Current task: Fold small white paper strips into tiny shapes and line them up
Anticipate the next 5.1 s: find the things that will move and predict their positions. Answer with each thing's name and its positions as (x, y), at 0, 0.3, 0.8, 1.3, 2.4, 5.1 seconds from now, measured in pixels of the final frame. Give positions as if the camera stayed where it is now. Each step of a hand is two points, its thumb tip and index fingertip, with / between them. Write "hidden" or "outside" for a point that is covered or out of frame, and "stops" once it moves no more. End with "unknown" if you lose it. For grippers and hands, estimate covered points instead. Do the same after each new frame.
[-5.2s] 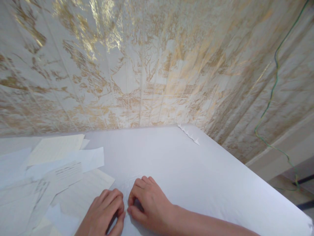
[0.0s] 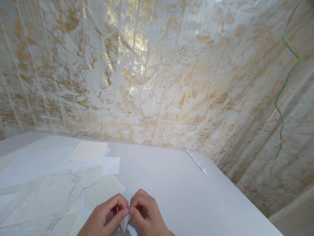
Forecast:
small folded white paper: (125, 222) (124, 225) (122, 220) (127, 224) (128, 230) (133, 223)
left hand: (129, 206)/(123, 218) (129, 206)/(122, 218) (124, 206)/(126, 215) (120, 217)/(121, 224) (130, 218)/(129, 211) (131, 214)/(130, 222)
right hand: (129, 210)/(134, 219) (126, 214)/(133, 221) (131, 219)/(128, 204) (139, 215)/(131, 219) (131, 219)/(133, 226) (133, 221)/(136, 214)

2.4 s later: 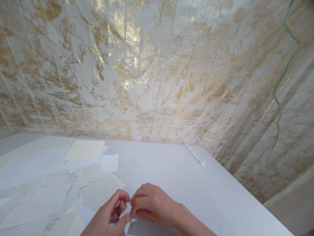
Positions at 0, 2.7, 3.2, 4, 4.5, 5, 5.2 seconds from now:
small folded white paper: (128, 225) (133, 217) (131, 220) (130, 217) (127, 216) stops
left hand: (130, 214)/(129, 206) (131, 209)/(131, 217) (132, 205)/(133, 212) (131, 208)/(129, 216) (132, 204)/(133, 212) (129, 208)/(129, 213) (129, 203)/(129, 210)
right hand: (131, 214)/(133, 221) (134, 216)/(136, 209) (131, 220)/(132, 205) (135, 214)/(134, 211) (131, 213)/(133, 208) (130, 208)/(132, 210) (129, 207)/(132, 210)

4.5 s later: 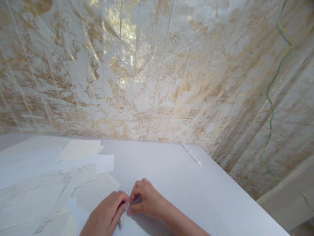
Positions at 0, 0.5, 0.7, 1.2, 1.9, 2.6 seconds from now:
left hand: (127, 204)/(128, 212) (125, 208)/(125, 213) (125, 203)/(125, 210) (125, 201)/(127, 208) (124, 198)/(125, 207) (126, 198)/(124, 204)
right hand: (126, 213)/(128, 208) (125, 208)/(128, 209) stops

